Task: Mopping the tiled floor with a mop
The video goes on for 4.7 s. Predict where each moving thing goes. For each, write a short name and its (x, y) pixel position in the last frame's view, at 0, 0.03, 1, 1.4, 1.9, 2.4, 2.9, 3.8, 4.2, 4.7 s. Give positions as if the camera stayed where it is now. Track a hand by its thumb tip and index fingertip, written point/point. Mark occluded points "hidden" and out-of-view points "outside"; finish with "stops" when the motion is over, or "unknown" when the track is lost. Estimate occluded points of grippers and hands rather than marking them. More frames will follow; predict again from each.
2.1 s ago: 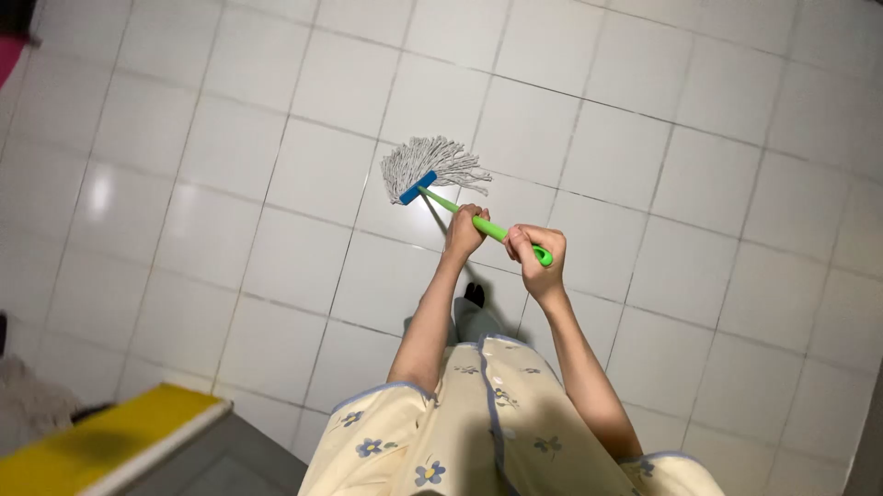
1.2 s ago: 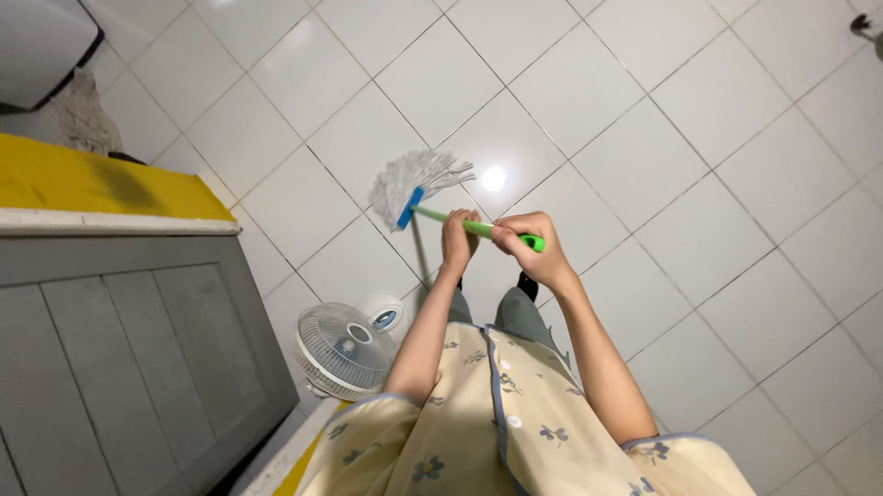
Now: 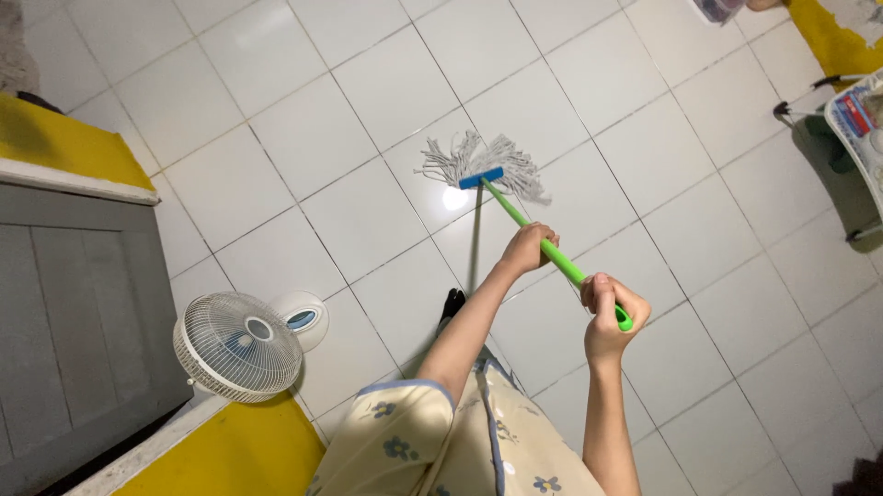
string mop with green handle: (516, 215) (512, 217) (396, 387) (423, 401) (414, 386) (422, 401) (435, 388) outside outside outside
left hand: (560, 242)/(550, 251) (556, 242)/(546, 252) (435, 341)/(439, 354) (459, 353)/(454, 365) (444, 344)/(443, 337) (442, 362)/(443, 351) (472, 338)/(469, 347) (379, 463)/(387, 483) (388, 475)/outside outside
right hand: (597, 274)/(592, 317) (594, 274)/(590, 318) (444, 395)/(461, 424) (481, 438)/(512, 453) (473, 431)/(499, 443) (476, 485)/(505, 482) (524, 430)/(541, 448) outside outside outside

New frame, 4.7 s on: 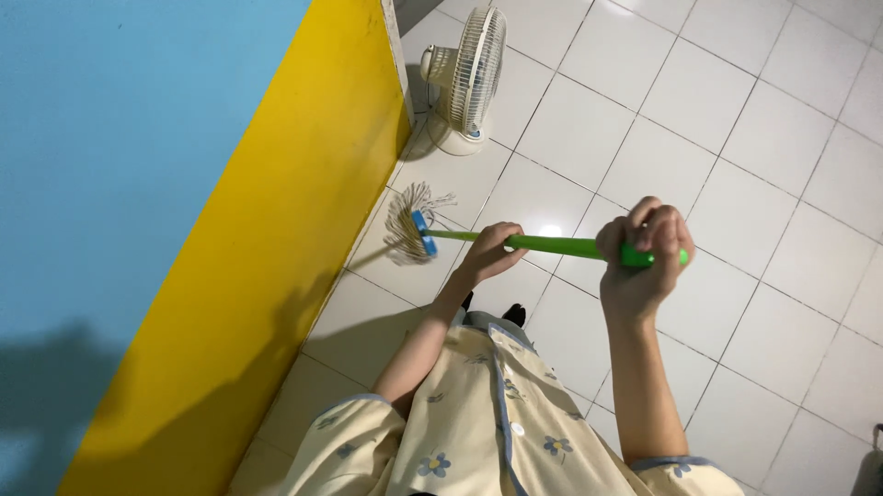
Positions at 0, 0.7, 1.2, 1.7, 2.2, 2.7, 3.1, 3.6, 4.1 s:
string mop with green handle: (469, 237) (458, 205) (493, 253) (514, 300) (487, 278) (471, 243) (447, 177) (448, 147) (453, 186)
left hand: (526, 247)/(519, 250) (532, 233)/(505, 237) (538, 275)/(526, 282) (566, 308)/(552, 327) (528, 291)/(519, 304) (514, 253)/(507, 272) (490, 196)/(483, 218) (495, 168)/(490, 188) (507, 196)/(500, 218)
right hand: (671, 226)/(645, 252) (683, 328)/(671, 360) (600, 299)/(604, 345) (685, 396)/(690, 445) (598, 362)/(597, 401) (569, 306)/(570, 343) (521, 222)/(531, 259) (544, 171)/(552, 211) (580, 186)/(587, 223)

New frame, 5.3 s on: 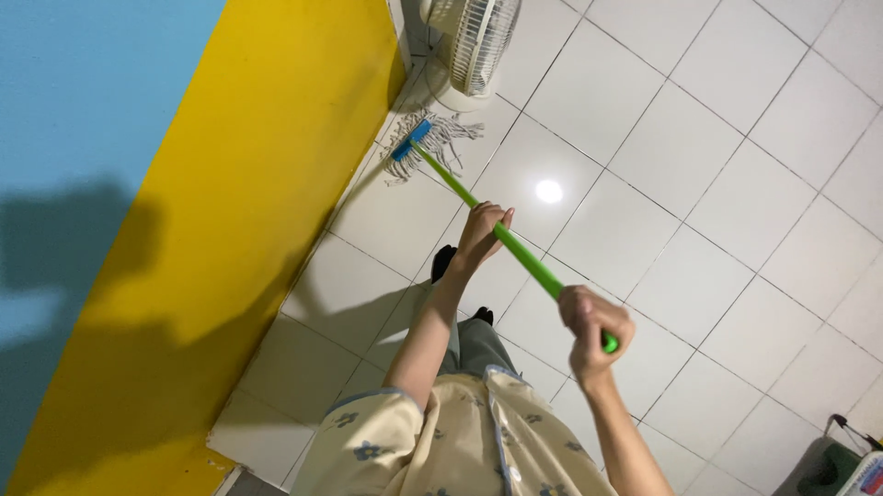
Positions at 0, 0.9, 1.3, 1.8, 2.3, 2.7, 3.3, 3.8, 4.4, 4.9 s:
string mop with green handle: (464, 194) (453, 200) (449, 212) (453, 182) (463, 191) (468, 160) (477, 164) (446, 144) (490, 198) (580, 295)
left hand: (512, 215)/(502, 235) (492, 222)/(484, 238) (479, 239)/(470, 253) (491, 203)/(482, 222) (495, 213)/(486, 230) (511, 186)/(501, 205) (522, 189)/(507, 213) (487, 173)/(474, 192) (520, 220)/(505, 234) (598, 309)/(589, 306)
right hand: (582, 302)/(572, 345) (539, 328)/(529, 365) (503, 361)/(498, 385) (538, 301)/(526, 335) (535, 322)/(523, 348) (570, 262)/(563, 303) (598, 251)/(588, 301) (531, 237)/(524, 278) (581, 305)/(567, 348) (714, 412)/(699, 461)

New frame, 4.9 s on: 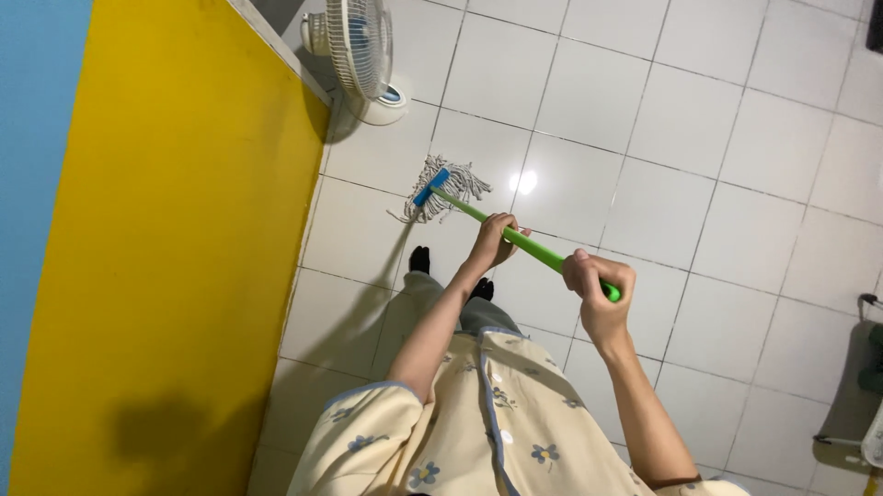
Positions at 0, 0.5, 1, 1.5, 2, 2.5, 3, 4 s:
string mop with green handle: (476, 214) (474, 211) (480, 143) (493, 28) (487, 103) (491, 110) (484, 97) (727, 214)
left hand: (525, 237)/(514, 235) (514, 229)/(508, 229) (537, 177)/(513, 195) (548, 94)/(530, 102) (515, 166)/(519, 154) (531, 167)/(525, 171) (517, 140)/(507, 146) (720, 267)/(701, 267)
right hand: (577, 251)/(582, 301) (546, 258)/(558, 279) (625, 158)/(612, 214) (619, 119)/(602, 171) (581, 133)/(572, 178) (587, 132)/(583, 173) (555, 137)/(565, 154) (823, 290)/(785, 321)

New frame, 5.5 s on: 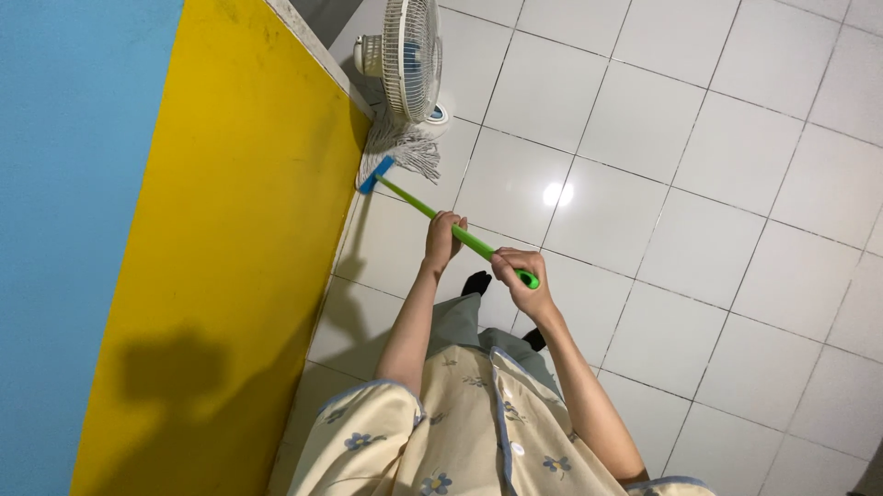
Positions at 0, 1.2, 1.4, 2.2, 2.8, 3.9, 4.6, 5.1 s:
string mop with green handle: (422, 208) (721, 357) (681, 339) (387, 284) (480, 335) (592, 420) (361, 342) (345, 344)
left hand: (465, 219)/(458, 234) (708, 386)/(696, 386) (684, 369)/(668, 371) (422, 283)/(422, 296) (509, 333)/(504, 341) (610, 430)/(603, 428) (403, 325)/(404, 328) (389, 327)/(381, 341)
right hand: (492, 255)/(505, 288) (818, 488)/outside (782, 471)/outside (427, 353)/(434, 379) (537, 434)/(539, 464) outside (388, 415)/(395, 442) (364, 416)/(370, 440)

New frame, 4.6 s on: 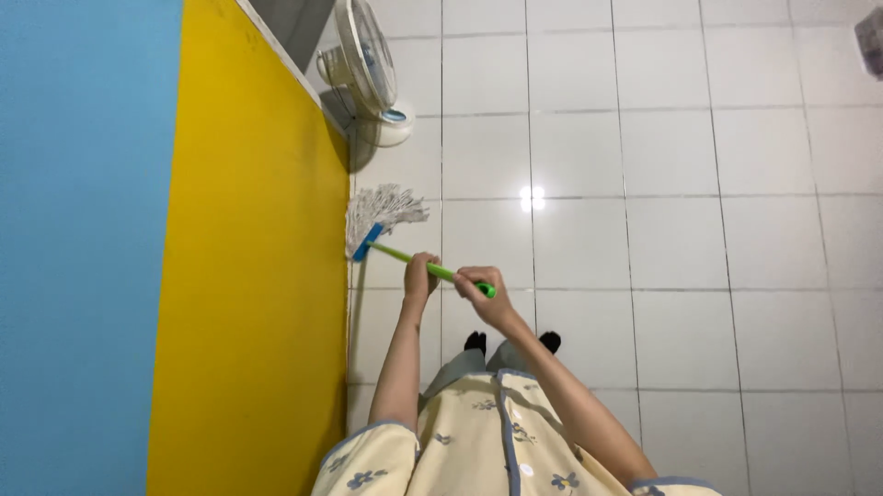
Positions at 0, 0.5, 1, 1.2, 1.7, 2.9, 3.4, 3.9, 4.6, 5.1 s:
string mop with green handle: (404, 258) (390, 266) (441, 272) (518, 269) (721, 325) (408, 337) (391, 362) (520, 363) (728, 428) (571, 429)
left hand: (437, 260)/(438, 262) (424, 265)/(422, 279) (465, 270)/(463, 284) (537, 271)/(532, 284) (723, 348)/(709, 352) (453, 326)/(455, 330) (428, 347)/(423, 361) (545, 354)/(538, 365) (736, 447)/(723, 446) (608, 419)/(605, 417)
right hand: (451, 276)/(465, 301) (430, 294)/(442, 317) (490, 303)/(505, 329) (586, 307)/(597, 338) (868, 408)/(846, 438) (471, 347)/(480, 366) (437, 403)/(460, 424) (616, 422)/(621, 453) outside outside

